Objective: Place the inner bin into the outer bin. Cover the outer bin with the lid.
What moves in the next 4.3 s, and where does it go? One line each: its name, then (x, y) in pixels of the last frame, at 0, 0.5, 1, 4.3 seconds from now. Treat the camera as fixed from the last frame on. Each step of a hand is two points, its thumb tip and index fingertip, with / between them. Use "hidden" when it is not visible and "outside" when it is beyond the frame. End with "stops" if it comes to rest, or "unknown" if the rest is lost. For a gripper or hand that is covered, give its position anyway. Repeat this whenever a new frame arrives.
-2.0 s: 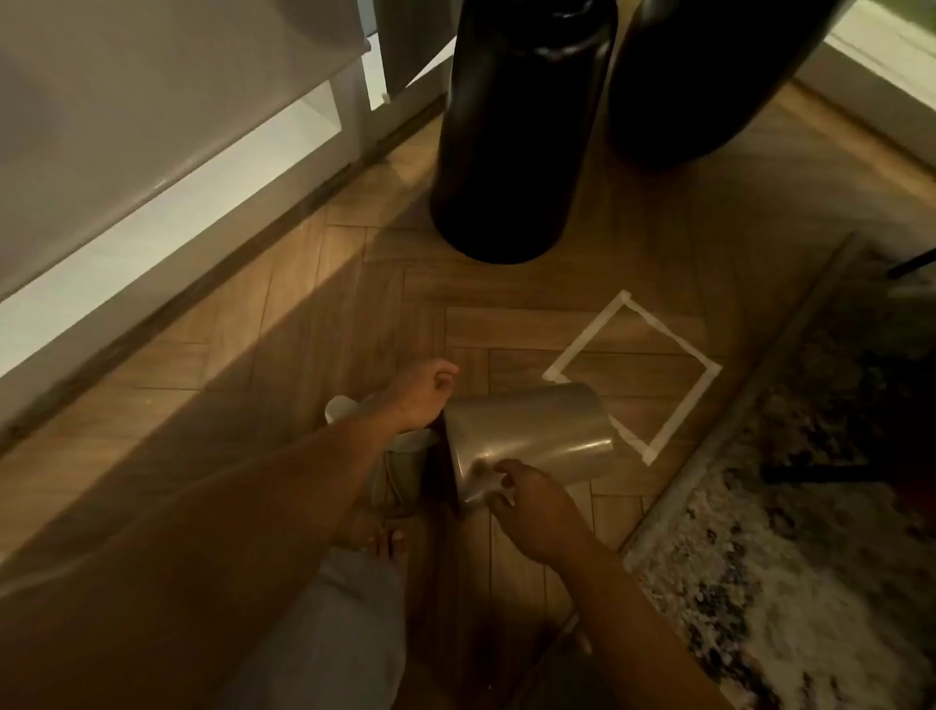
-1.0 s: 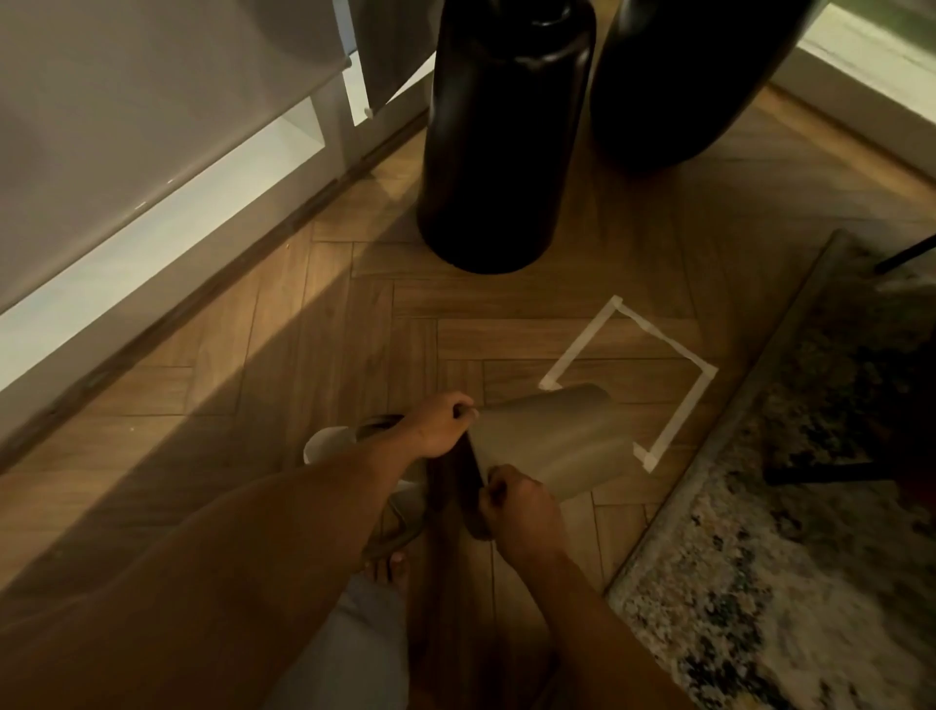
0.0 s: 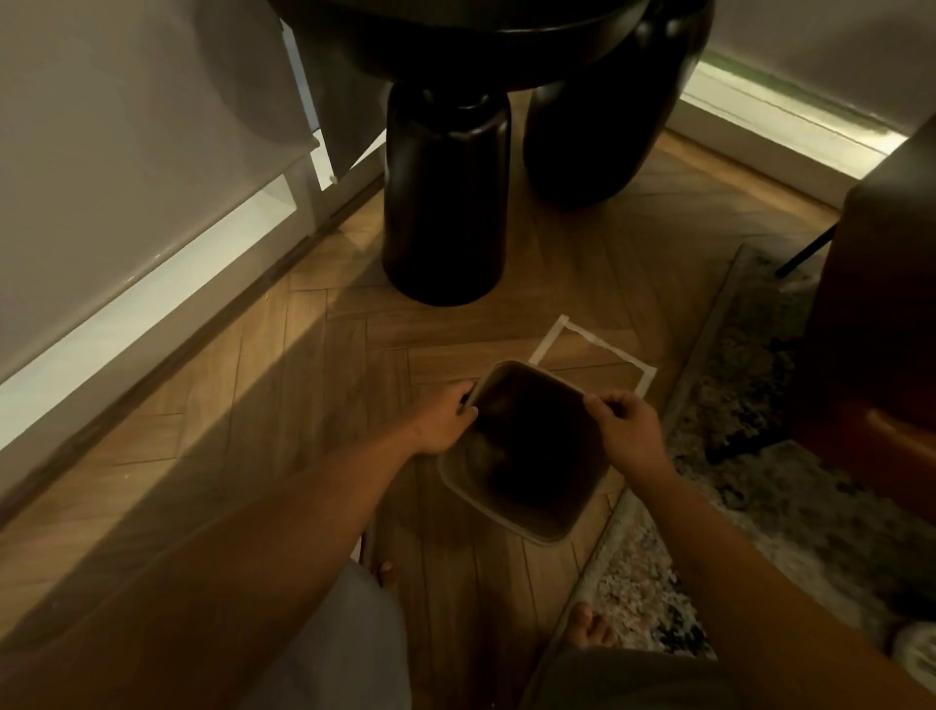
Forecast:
brown plastic trash bin: (526, 451) (557, 453) (561, 469) (557, 542)
left hand: (478, 410)/(487, 404) (494, 404)/(495, 370) (519, 453)/(522, 396) (270, 491)/(259, 489)
right hand: (588, 397)/(587, 404) (551, 495)/(619, 411) (554, 497)/(619, 441) (342, 486)/(354, 480)

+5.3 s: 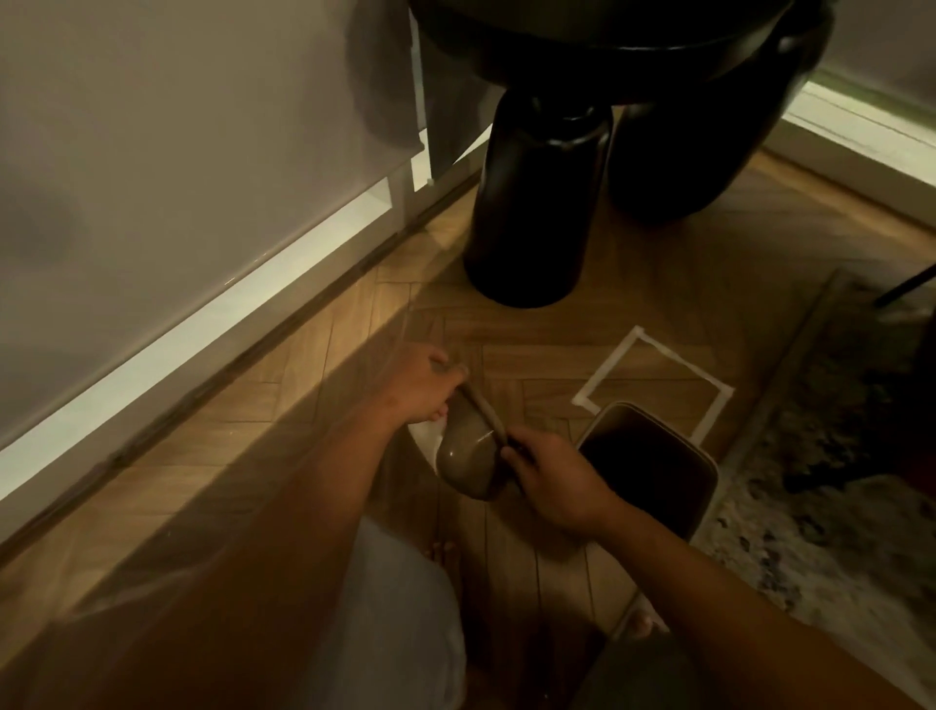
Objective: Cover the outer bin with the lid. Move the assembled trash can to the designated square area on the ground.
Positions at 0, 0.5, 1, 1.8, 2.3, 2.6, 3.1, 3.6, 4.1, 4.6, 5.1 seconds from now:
brown lid with white swing flap: (464, 442) (611, 475) (679, 437) (673, 456) (663, 469) (660, 471) (657, 474) (655, 473) (655, 467) (650, 470) (648, 470)
left hand: (464, 365)/(453, 354) (539, 389)/(510, 378) (646, 402)/(616, 392) (652, 419)/(617, 406) (638, 436)/(612, 411) (632, 440)/(610, 412) (626, 444)/(612, 412) (624, 446)/(605, 412) (625, 440)/(619, 398) (623, 438)/(624, 397) (612, 424)/(616, 397)
right hand: (504, 449)/(486, 450) (682, 433)/(652, 433) (777, 422)/(746, 401) (764, 444)/(748, 454) (742, 462)/(716, 482) (737, 466)/(717, 484) (729, 474)/(705, 482) (725, 479)/(708, 472) (714, 464)/(713, 456) (664, 472)/(708, 432) (712, 456)/(711, 448)

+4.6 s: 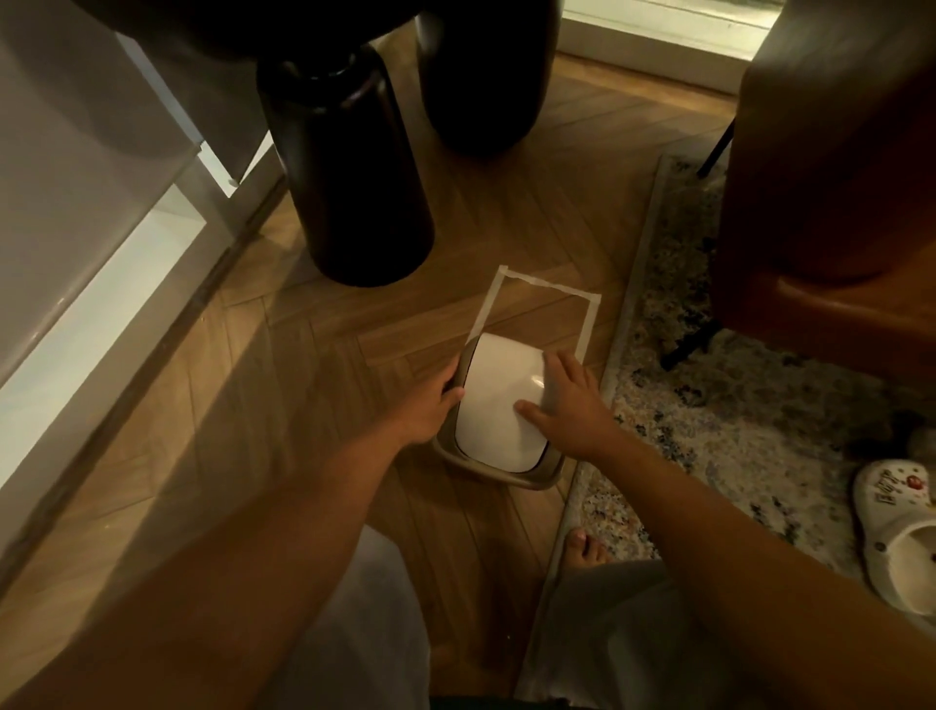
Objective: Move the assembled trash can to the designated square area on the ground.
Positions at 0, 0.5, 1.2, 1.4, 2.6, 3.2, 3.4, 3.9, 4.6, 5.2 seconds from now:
brown plastic trash bin: hidden hidden hidden hidden hidden hidden hidden hidden (545, 314) (562, 278)
brown lid with white swing flap: (505, 407) (504, 408) (507, 409) (511, 398) (516, 390) (518, 376) (520, 368) (543, 317) (565, 256) (582, 212)
left hand: (468, 388)/(462, 347) (458, 378)/(459, 349) (476, 411)/(460, 372) (463, 424)/(453, 396) (478, 451)/(457, 354) (482, 431)/(462, 347) (481, 425)/(463, 344) (504, 366)/(492, 293) (532, 302)/(523, 240) (545, 252)/(529, 218)
right hand: (516, 404)/(548, 351) (549, 374)/(555, 364) (529, 412)/(566, 370) (523, 452)/(564, 395) (511, 464)/(575, 377) (514, 445)/(571, 368) (518, 436)/(570, 362) (542, 378)/(591, 312) (567, 314)/(610, 252) (584, 270)/(620, 219)

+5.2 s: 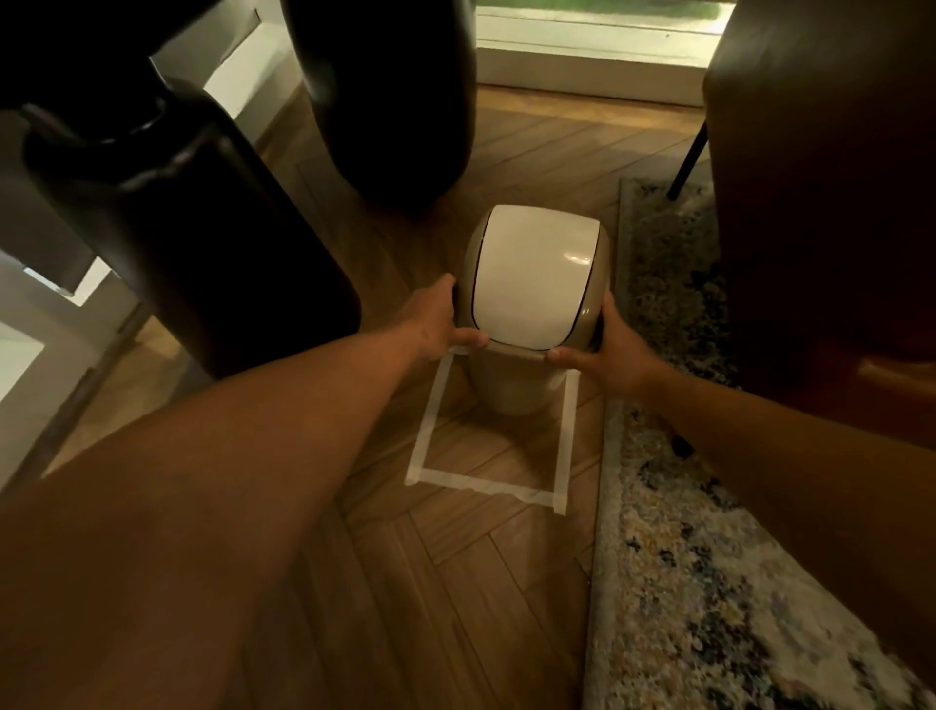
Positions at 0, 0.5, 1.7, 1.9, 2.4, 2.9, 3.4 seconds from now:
brown plastic trash bin: (519, 381) (520, 378) (506, 438) stops
brown lid with white swing flap: (534, 280) (534, 277) (521, 335) (520, 333) (515, 332) stops
left hand: (490, 343)/(462, 294) (491, 337)/(463, 286) (474, 402)/(446, 343) (468, 405)/(444, 344) (474, 405)/(445, 329) (464, 406)/(447, 307) (461, 408)/(439, 308)
right hand: (550, 361)/(588, 280) (552, 350)/(582, 298) (550, 419)/(579, 348) (551, 418)/(582, 347) (544, 412)/(587, 338) (554, 420)/(592, 338) (554, 417)/(589, 335)

